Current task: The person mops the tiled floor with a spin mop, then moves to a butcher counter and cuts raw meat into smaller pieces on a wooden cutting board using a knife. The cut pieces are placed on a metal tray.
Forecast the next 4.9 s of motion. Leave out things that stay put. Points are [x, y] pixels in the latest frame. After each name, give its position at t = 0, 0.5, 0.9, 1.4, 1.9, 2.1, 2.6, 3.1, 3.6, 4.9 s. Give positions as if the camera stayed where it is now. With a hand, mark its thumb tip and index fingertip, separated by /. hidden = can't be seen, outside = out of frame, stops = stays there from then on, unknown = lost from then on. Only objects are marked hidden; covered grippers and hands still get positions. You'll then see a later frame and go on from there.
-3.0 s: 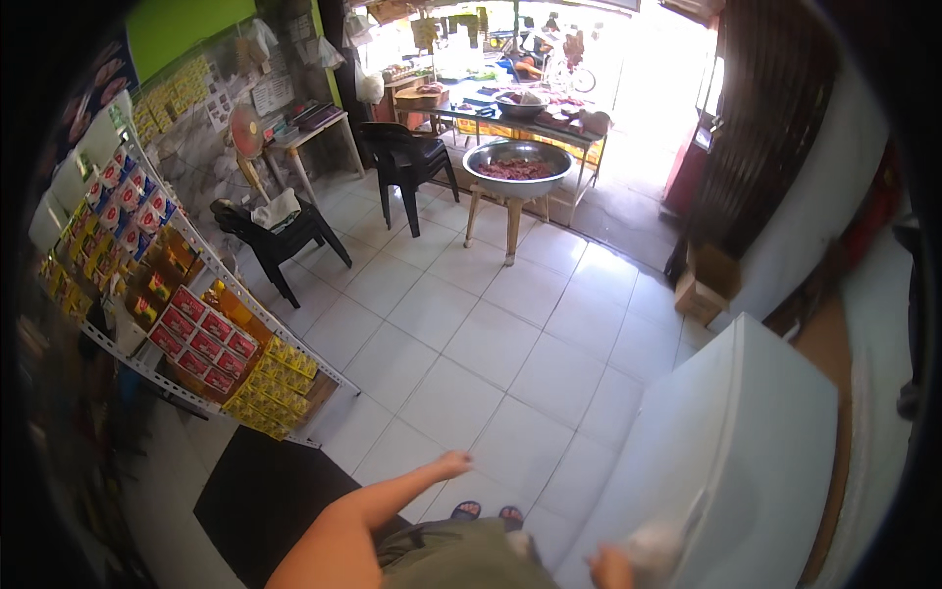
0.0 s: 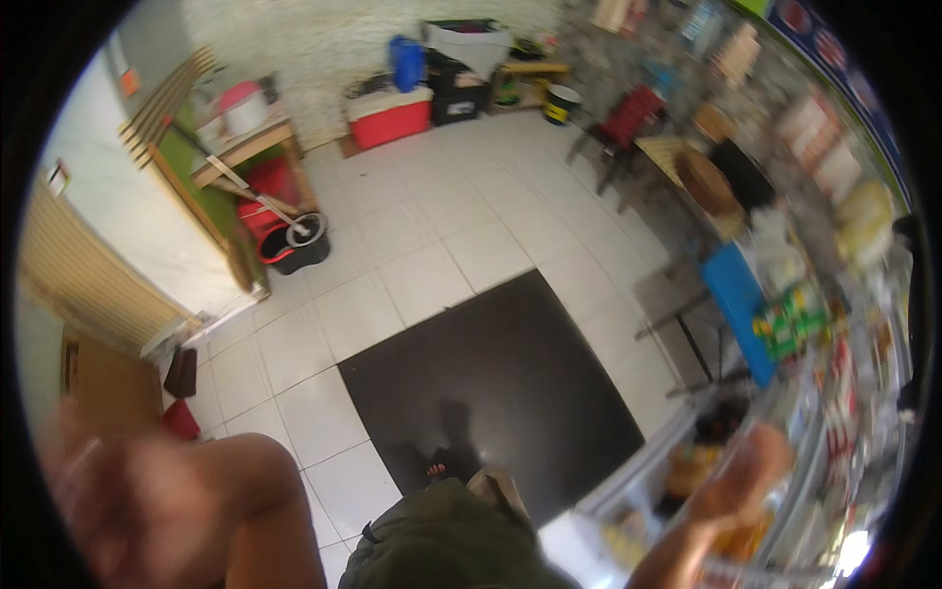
spin mop with metal handle: [235, 180] [235, 180] [235, 180] [235, 180] hidden hidden hidden [354, 276] [485, 274] [540, 266]
left hand: [165, 420]/[167, 377] [335, 449]/[329, 450] [348, 436]/[353, 442] [304, 383]/[304, 387] [427, 302]/[437, 313] [432, 276]/[441, 284] [416, 244]/[422, 253] [468, 195]/[473, 199] [424, 168]/[424, 170] [469, 170]/[471, 174]
right hand: [731, 466]/[747, 448] [478, 315]/[476, 311] [369, 221]/[365, 213] [297, 236]/[294, 235] [239, 187]/[238, 189] [252, 197]/[251, 201] [204, 169]/[204, 179] [310, 260]/[307, 267] [397, 269]/[418, 288] [478, 268]/[490, 281]

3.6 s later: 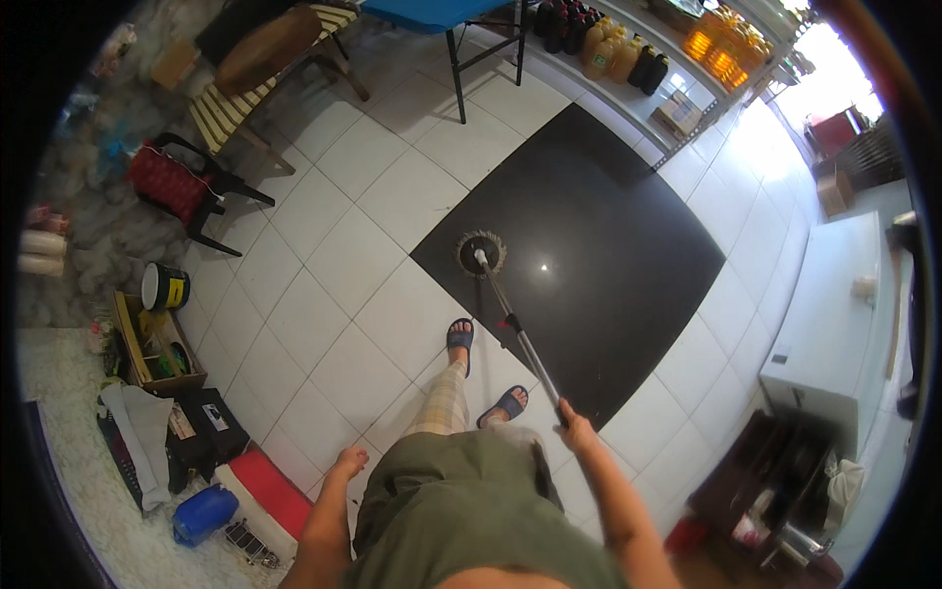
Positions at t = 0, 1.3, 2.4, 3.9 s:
spin mop with metal handle: [514, 324] [476, 255] [457, 218] [551, 286]
left hand: [367, 454]/[365, 452] [345, 394]/[345, 388] [338, 396]/[337, 390] [374, 249]/[374, 251]
right hand: [554, 430]/[562, 396] [526, 336]/[529, 315] [510, 293]/[513, 280] [592, 383]/[598, 363]

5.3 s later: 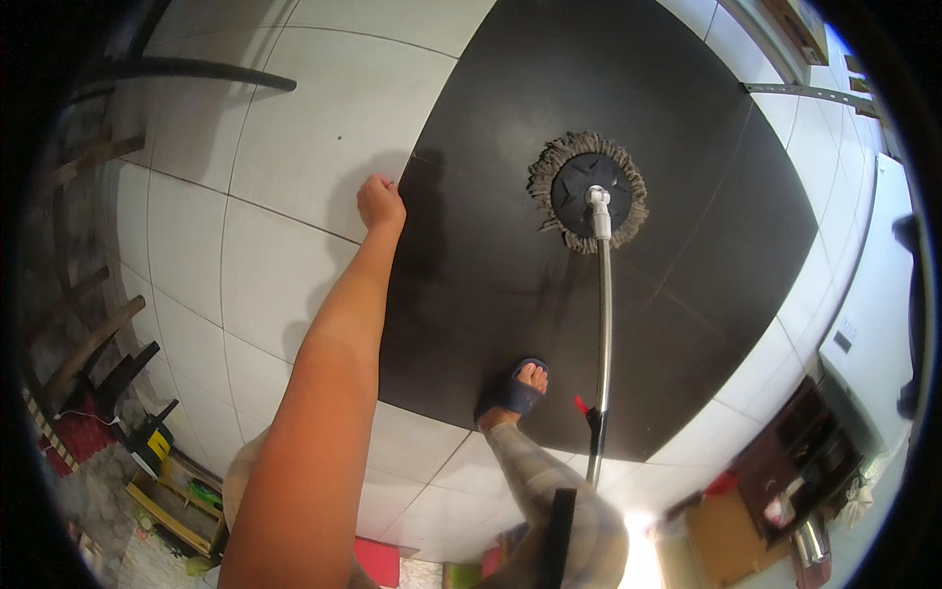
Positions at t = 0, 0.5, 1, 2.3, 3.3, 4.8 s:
spin mop with metal handle: [601, 390] [618, 317] [757, 493] [825, 394] [893, 279] hidden
left hand: [393, 182]/[384, 186] [382, 310]/[382, 308] [343, 440]/[339, 453] [887, 316]/[885, 318] unknown
right hand: [563, 567]/[586, 543] [597, 536]/[628, 510] outside/[675, 577] [773, 494]/[778, 478] [881, 357]/[880, 347] [910, 277]/[907, 268]

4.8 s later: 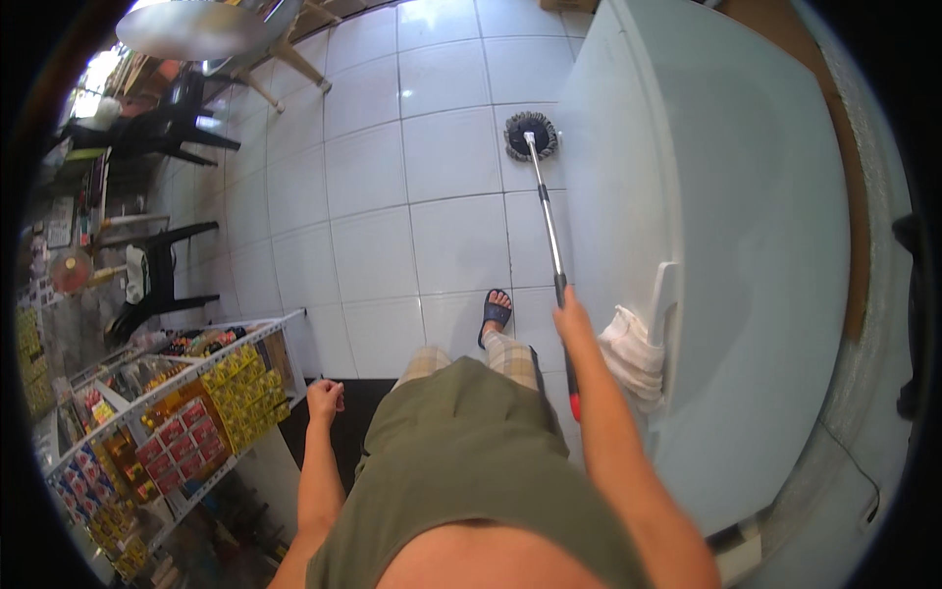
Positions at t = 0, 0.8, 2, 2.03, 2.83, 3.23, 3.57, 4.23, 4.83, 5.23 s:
spin mop with metal handle: [549, 221] [510, 180] [516, 328] [513, 325] [484, 328] [490, 345] [419, 269] [535, 402] [534, 393] [525, 493]
left hand: [341, 385]/[340, 392] [342, 416]/[343, 422] [349, 449]/[350, 450] [348, 447]/[349, 448] [372, 489]/[373, 493] [393, 510]/[394, 514] [360, 500]/[361, 504] [329, 435]/[329, 431] [359, 427]/[360, 425] [402, 435]/[402, 431]
right hand: [560, 317]/[572, 291] [547, 284]/[553, 261] [526, 454]/[530, 424] [523, 451]/[527, 421] [521, 453]/[517, 427] [523, 473]/[522, 450] [448, 379]/[451, 364] [505, 525]/[520, 510] [502, 518]/[519, 505] [486, 578]/[501, 569]

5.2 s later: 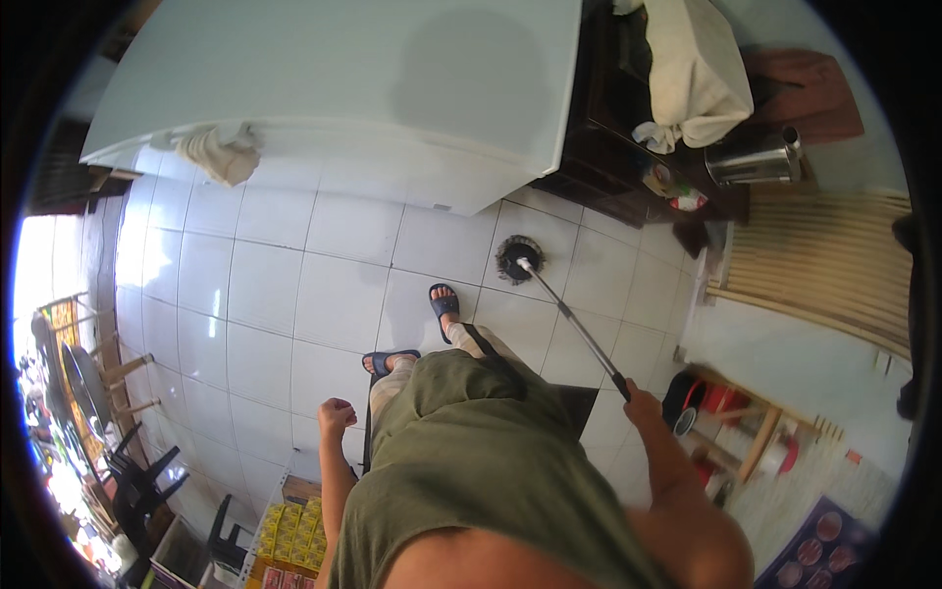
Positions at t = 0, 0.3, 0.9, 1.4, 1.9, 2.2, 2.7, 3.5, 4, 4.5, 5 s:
spin mop with metal handle: [567, 311] [586, 314] hidden hidden [597, 175] [579, 130] [579, 130] hidden hidden hidden hidden
left hand: [350, 407]/[348, 405] [335, 392]/[335, 389] [346, 391]/[350, 405] [388, 455]/[390, 458] [290, 449]/[293, 448] [278, 431]/[281, 434] [288, 412]/[291, 419] [301, 422]/[302, 424] [191, 279]/[189, 273] [151, 326]/[153, 329] [226, 407]/[231, 408]
right hand: [629, 405]/[628, 379] [620, 405]/[629, 381] [551, 207]/[547, 203] [500, 175]/[498, 168] [596, 140]/[599, 129] [568, 202]/[573, 211] [513, 316]/[513, 323] [462, 246]/[462, 247] [187, 259]/[188, 281] [155, 256]/[158, 262] [215, 210]/[217, 212]

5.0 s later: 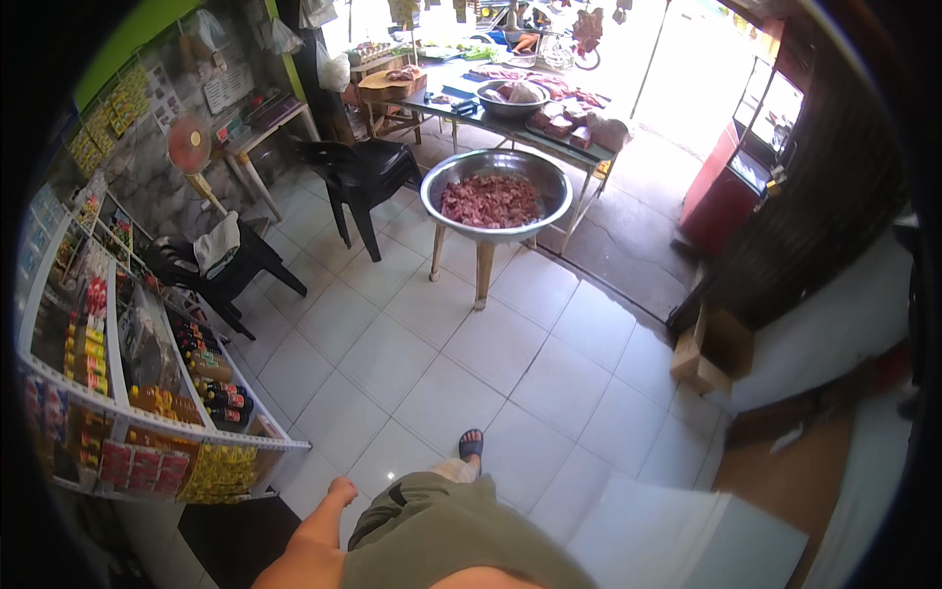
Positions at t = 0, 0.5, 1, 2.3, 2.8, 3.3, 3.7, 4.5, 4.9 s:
left hand: [357, 490]/[355, 492] [407, 361]/[409, 361] [374, 401]/[374, 401] [338, 151]/[341, 149] [323, 144]/[324, 143] [340, 127]/[342, 126] [385, 115]/[387, 116] [399, 107]/[396, 100] [397, 106]/[396, 103]
right hand: [550, 560]/[547, 562] [564, 411]/[564, 411] [659, 202]/[663, 194] [477, 238]/[484, 248] [426, 185]/[431, 189] [451, 155]/[453, 155] [465, 116]/[466, 113] [473, 136]/[482, 138] [471, 143]/[484, 141]

